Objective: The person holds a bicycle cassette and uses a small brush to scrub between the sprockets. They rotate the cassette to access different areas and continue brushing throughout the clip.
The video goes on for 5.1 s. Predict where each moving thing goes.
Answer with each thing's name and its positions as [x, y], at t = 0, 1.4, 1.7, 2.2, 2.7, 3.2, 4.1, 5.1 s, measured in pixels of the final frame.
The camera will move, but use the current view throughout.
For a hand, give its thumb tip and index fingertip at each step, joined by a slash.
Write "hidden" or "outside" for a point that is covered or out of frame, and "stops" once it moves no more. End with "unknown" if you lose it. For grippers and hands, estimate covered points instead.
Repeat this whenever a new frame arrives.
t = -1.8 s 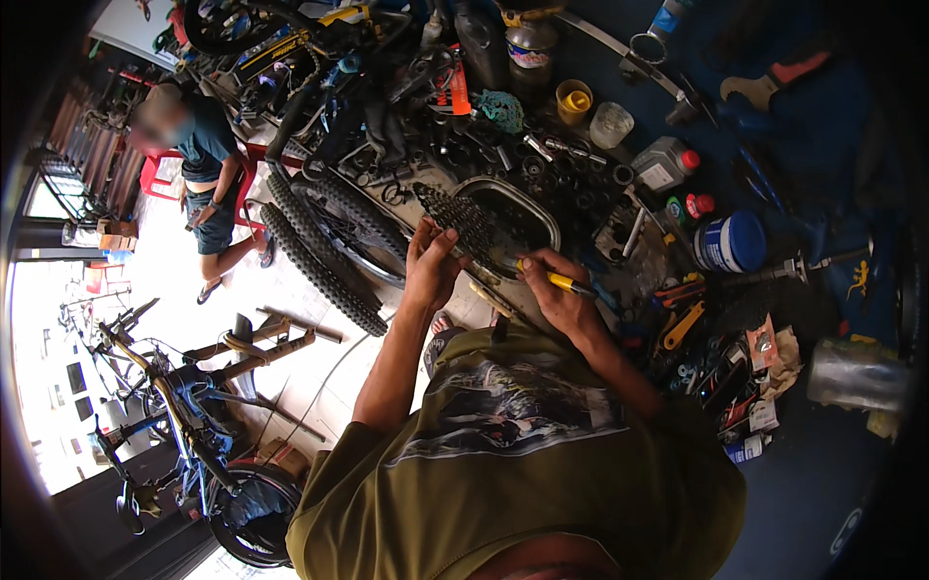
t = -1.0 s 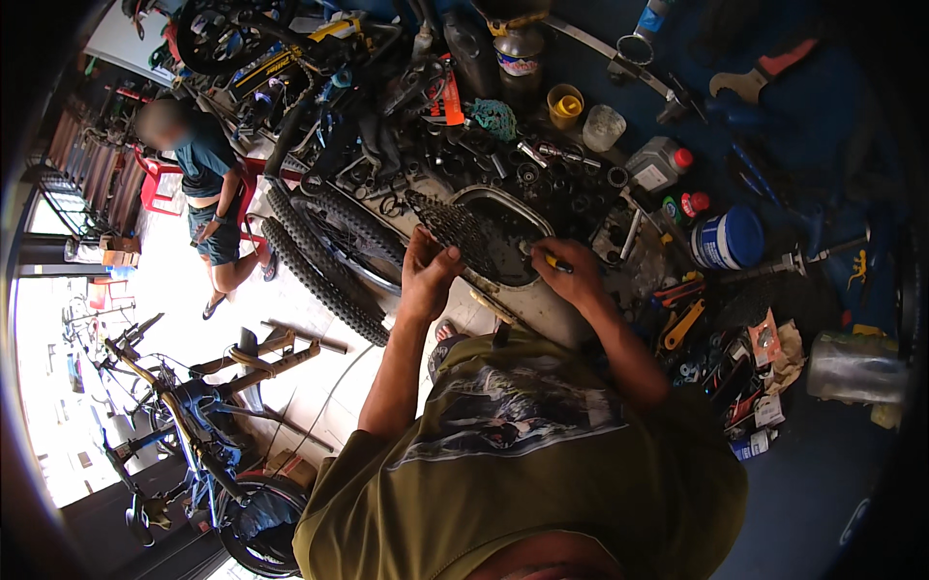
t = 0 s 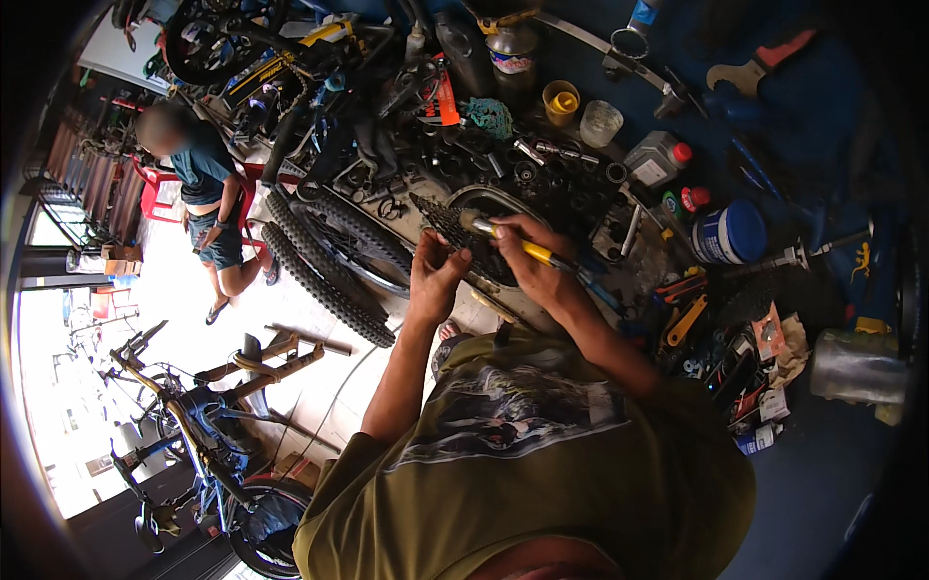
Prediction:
bicycle cassette: [451, 232] [412, 234] [409, 237] [439, 244] [454, 193] [458, 188] [443, 211] [442, 196]
yellow-handled brush: [523, 245] [538, 250] [534, 251] [506, 253] [513, 256] [513, 256] [522, 251] [474, 228]
left hand: [466, 249]/[446, 245] [361, 249]/[380, 232] [364, 252]/[380, 235] [392, 230]/[393, 232] [370, 214]/[383, 207] [388, 203]/[425, 181] [407, 220]/[412, 213] [441, 221]/[435, 206]
right hand: [500, 238]/[497, 236] [559, 270]/[555, 249] [554, 271]/[547, 249] [508, 260]/[506, 231] [505, 210]/[509, 214] [508, 188]/[510, 185] [550, 254]/[546, 231] [467, 223]/[475, 213]

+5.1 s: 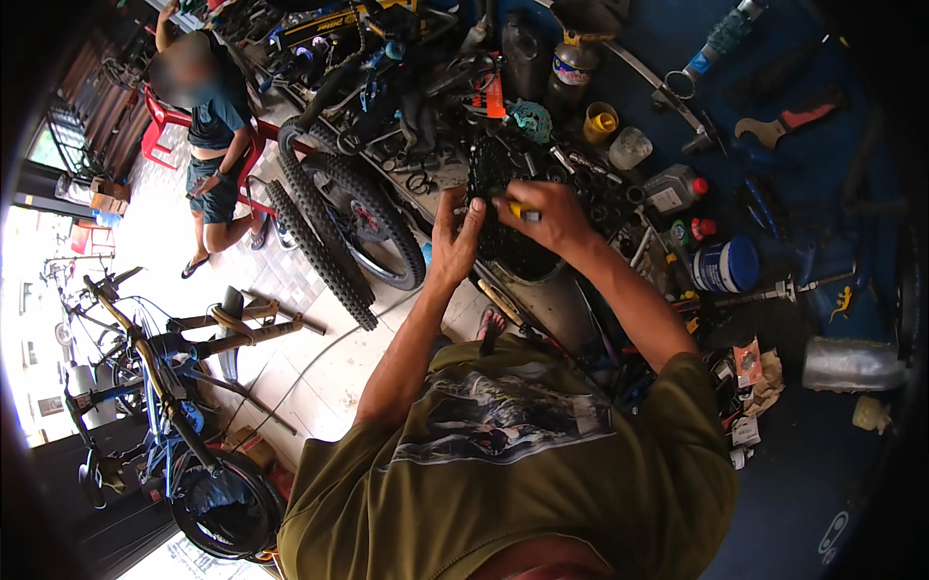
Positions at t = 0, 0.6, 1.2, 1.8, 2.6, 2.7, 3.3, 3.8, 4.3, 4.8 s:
bicycle cassette: [480, 180] [469, 192] [469, 204] [486, 175] [498, 167] [501, 183] [489, 211] [491, 223] [427, 283] [325, 364]
yellow-handled brush: [515, 210] [549, 229] [510, 217] [531, 188] [561, 239] [559, 240] [557, 246] stops
left hand: [477, 202]/[469, 188] [428, 186]/[443, 176] [420, 163]/[467, 177] [469, 180]/[456, 172] [510, 224]/[464, 170] [521, 236]/[476, 187] [506, 247]/[467, 209] [514, 270]/[479, 218] [447, 352]/[423, 300] [287, 380]/[305, 355]
right hand: [502, 208]/[510, 201] [538, 231]/[548, 231] [512, 233]/[508, 219] [502, 187]/[515, 192] [565, 247]/[567, 236] [566, 250]/[568, 240] [563, 261]/[565, 245] [578, 278]/[586, 245] [465, 282]/[464, 282] [361, 358]/[357, 358]

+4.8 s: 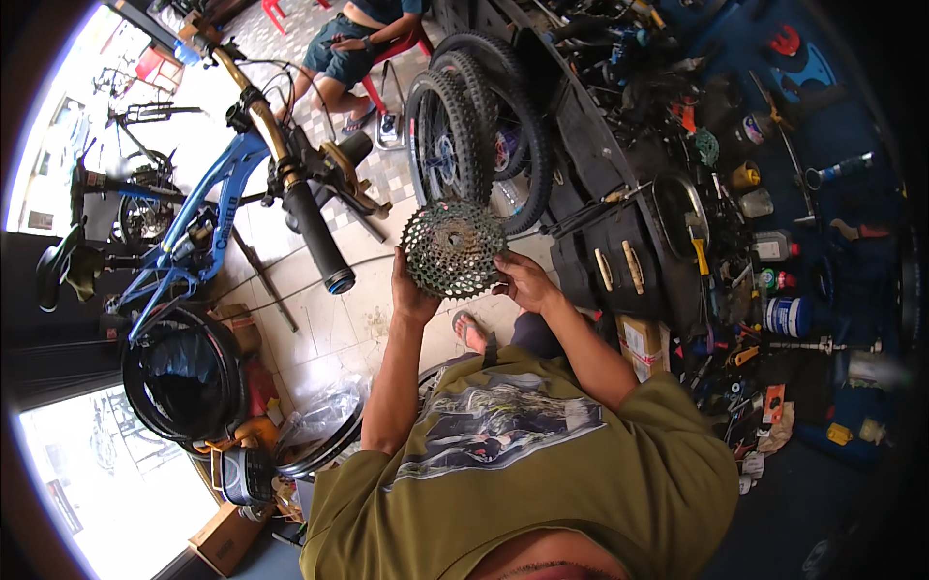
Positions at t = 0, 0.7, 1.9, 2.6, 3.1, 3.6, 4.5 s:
bicycle cassette: [454, 248] [335, 323] [251, 373] [225, 363] [222, 343] [219, 337] [232, 327]
air blow gun with hose: [618, 194] [624, 197] [336, 288] [245, 332] [213, 348] [208, 337] [209, 333]
left hand: [400, 246]/[433, 230] [307, 347]/[315, 317] [241, 375]/[242, 372] [212, 361]/[217, 361] [213, 341]/[216, 339] [216, 338]/[216, 333] [225, 336]/[230, 331]
right hand: [497, 258]/[489, 258] [600, 192]/[602, 200] [323, 311]/[327, 291] [247, 337]/[253, 325] [219, 350]/[226, 343] [212, 341]/[219, 336] [212, 334]/[220, 329]

